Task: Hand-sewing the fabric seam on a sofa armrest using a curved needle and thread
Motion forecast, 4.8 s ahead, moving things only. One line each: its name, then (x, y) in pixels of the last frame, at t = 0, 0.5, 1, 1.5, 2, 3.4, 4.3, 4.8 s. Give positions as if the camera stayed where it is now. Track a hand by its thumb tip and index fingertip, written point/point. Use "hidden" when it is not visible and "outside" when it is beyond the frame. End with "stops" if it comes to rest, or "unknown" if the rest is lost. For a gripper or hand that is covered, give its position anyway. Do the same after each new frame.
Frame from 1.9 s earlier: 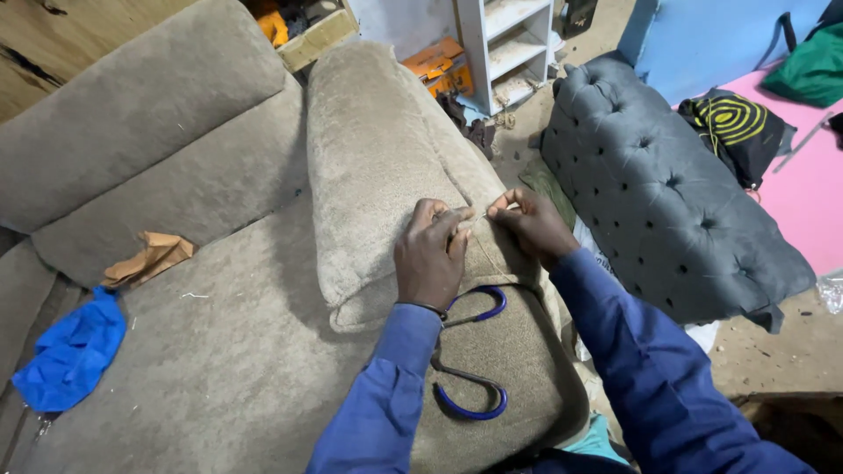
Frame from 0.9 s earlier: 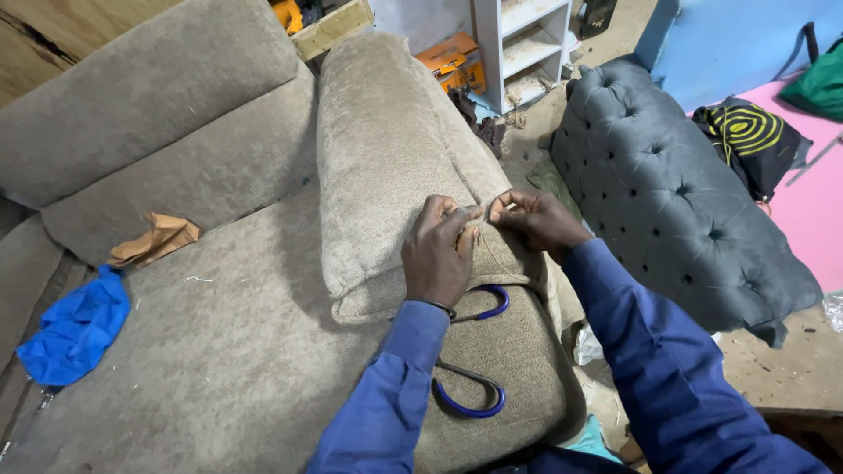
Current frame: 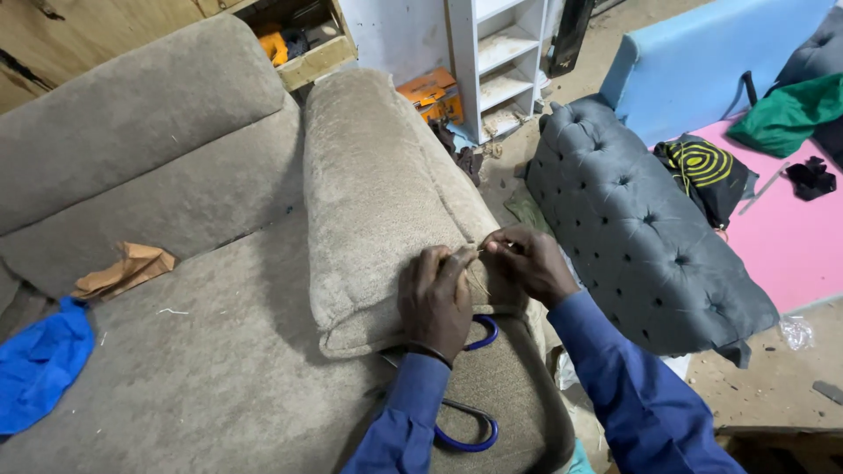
curved needle with thread: (482, 246) (480, 248) (458, 267) (428, 294) (526, 269) (547, 313) (523, 350) (516, 356)
left hand: (461, 269)/(477, 257) (468, 287)/(481, 283) (470, 287)/(467, 291) (426, 298)/(432, 292) (519, 328)/(523, 331) (486, 272)/(467, 254) (490, 276)/(484, 267) (464, 227)/(454, 219)
right hand: (483, 245)/(482, 240) (480, 249)/(480, 246) (488, 267)/(485, 236) (453, 327)/(435, 314) (548, 269)/(530, 282) (575, 311)/(557, 324) (538, 346)/(522, 360) (528, 350)/(512, 359)

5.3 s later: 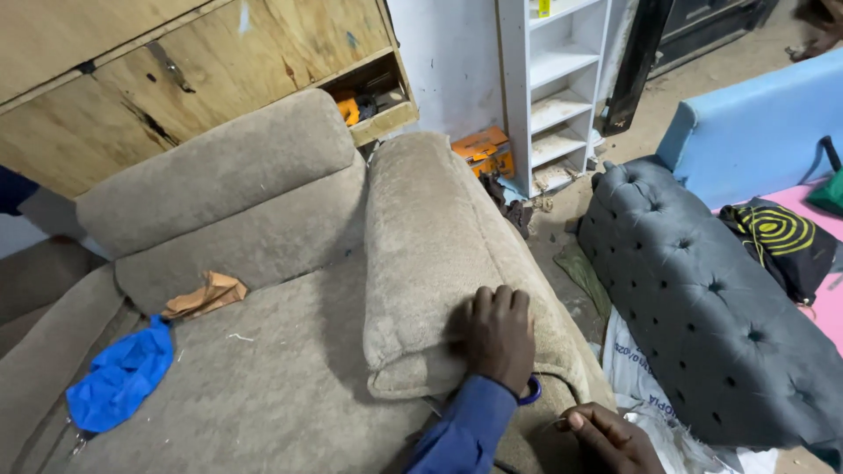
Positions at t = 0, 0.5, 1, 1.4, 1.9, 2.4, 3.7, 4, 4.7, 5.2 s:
curved needle with thread: (556, 421) (563, 424) (604, 401) (618, 386) (598, 372) (602, 364) (566, 367) (556, 375) (555, 379) (576, 367)
left hand: (534, 321)/(524, 303) (529, 335)/(536, 327) (586, 389)/(565, 384) (587, 376)/(570, 381) (589, 371)/(570, 386) (597, 366)/(580, 387) (554, 353)/(544, 366) (562, 355)/(543, 361) (566, 359)/(545, 363) (494, 365)/(489, 340)
right hand: (571, 417)/(557, 427) (576, 419)/(566, 430) (631, 403)/(611, 407) (643, 388)/(624, 394) (624, 365)/(604, 376) (625, 353)/(614, 368) (575, 367)/(570, 367) (568, 379)/(560, 381) (570, 381)/(560, 383) (599, 375)/(583, 369)

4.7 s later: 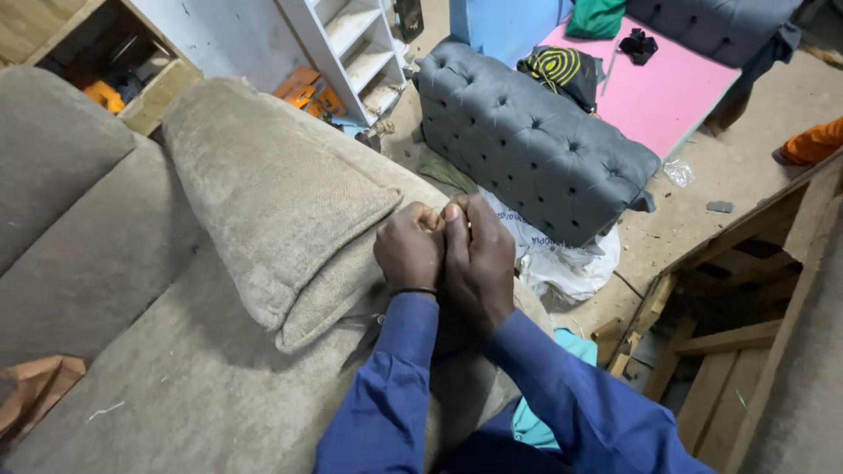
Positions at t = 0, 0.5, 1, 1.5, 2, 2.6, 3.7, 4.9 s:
curved needle with thread: (441, 215) (457, 203) (410, 206) (416, 203) (419, 195) (415, 192) (401, 192) (404, 189)
left hand: (449, 211)/(434, 226) (386, 241)/(368, 218) (378, 202)/(365, 202) (374, 195)/(365, 197) (372, 193)/(361, 191) (368, 192)/(360, 189) (373, 195)/(358, 190) (366, 222)/(374, 219)
right hand: (453, 206)/(447, 217) (476, 198)/(463, 202) (422, 202)/(418, 202) (417, 201)/(424, 202) (417, 193)/(434, 195) (411, 190)/(429, 190) (404, 198)/(414, 194) (410, 202)/(409, 198)

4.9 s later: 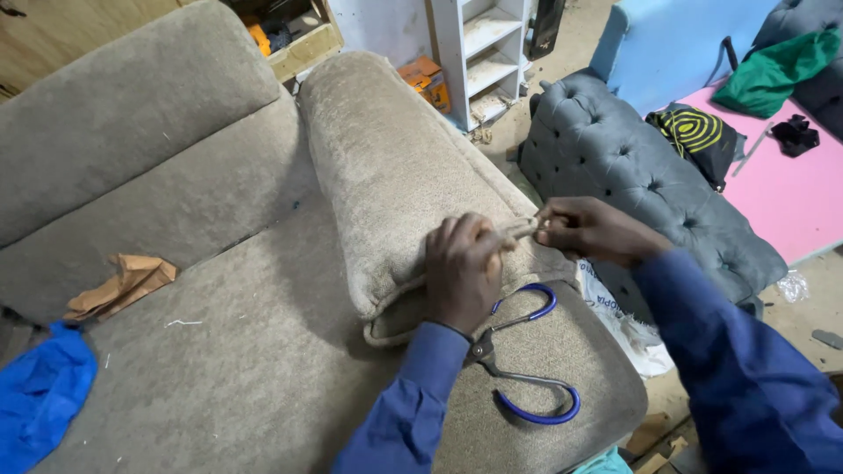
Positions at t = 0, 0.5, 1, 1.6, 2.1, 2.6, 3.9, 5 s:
curved needle with thread: (533, 225) (532, 223) (496, 281) (594, 285) (555, 245) (537, 231) (524, 223) (522, 227)
left hand: (495, 251)/(505, 251) (513, 256)/(509, 250) (512, 292)/(510, 300) (634, 363)/(583, 356) (537, 249)/(500, 219) (507, 217)/(496, 213) (508, 236)/(498, 221) (511, 236)/(503, 223)
right hand: (536, 241)/(534, 236) (535, 228)/(536, 216) (523, 317)/(508, 308) (640, 292)/(604, 300) (572, 244)/(565, 243) (548, 226)/(542, 226) (534, 227)/(530, 229) (527, 235)/(526, 238)

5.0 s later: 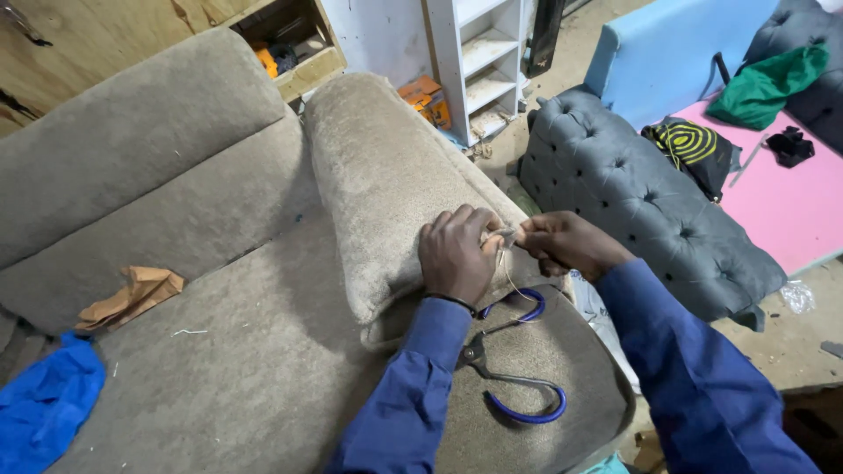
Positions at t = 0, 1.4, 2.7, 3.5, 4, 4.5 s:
curved needle with thread: (514, 234) (482, 286) (605, 291) (618, 278) (619, 280) (596, 287)
left hand: (502, 242)/(494, 230) (501, 283)/(499, 289) (562, 300)/(528, 226) (578, 322)/(576, 315) (515, 284)/(522, 255) (488, 242)/(497, 209)
right hand: (519, 242)/(518, 245) (513, 305)/(500, 286) (624, 296)/(612, 303) (642, 289)/(633, 296) (636, 288)/(628, 296) (620, 293)/(609, 299)

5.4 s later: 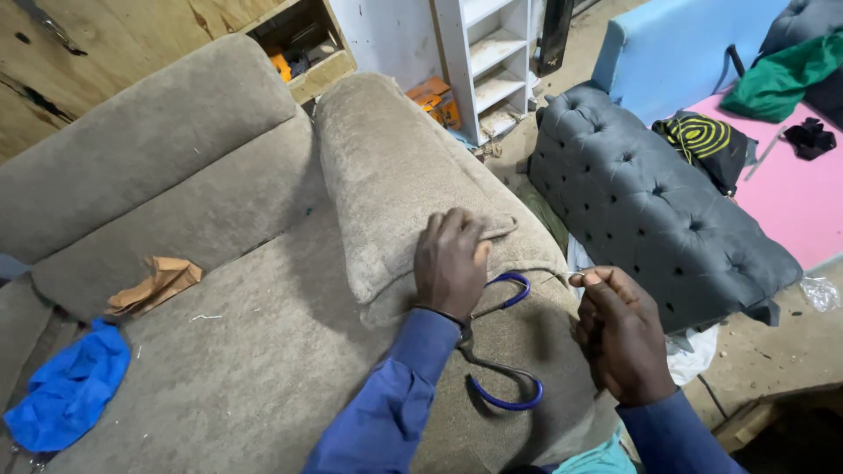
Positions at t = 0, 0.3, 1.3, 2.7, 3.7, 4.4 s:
curved needle with thread: (569, 274) (565, 247) (525, 230) (517, 235) (485, 234) (519, 272)
left hand: (487, 245)/(486, 221) (492, 232)/(492, 224) (499, 227)/(488, 225) (490, 228)/(488, 227) (479, 242)/(476, 247) (510, 299)/(527, 296)
right hand: (589, 277)/(577, 285) (576, 252)/(567, 247) (547, 233)/(539, 230) (516, 244)/(522, 240) (524, 242)/(532, 214) (535, 278)/(519, 300)

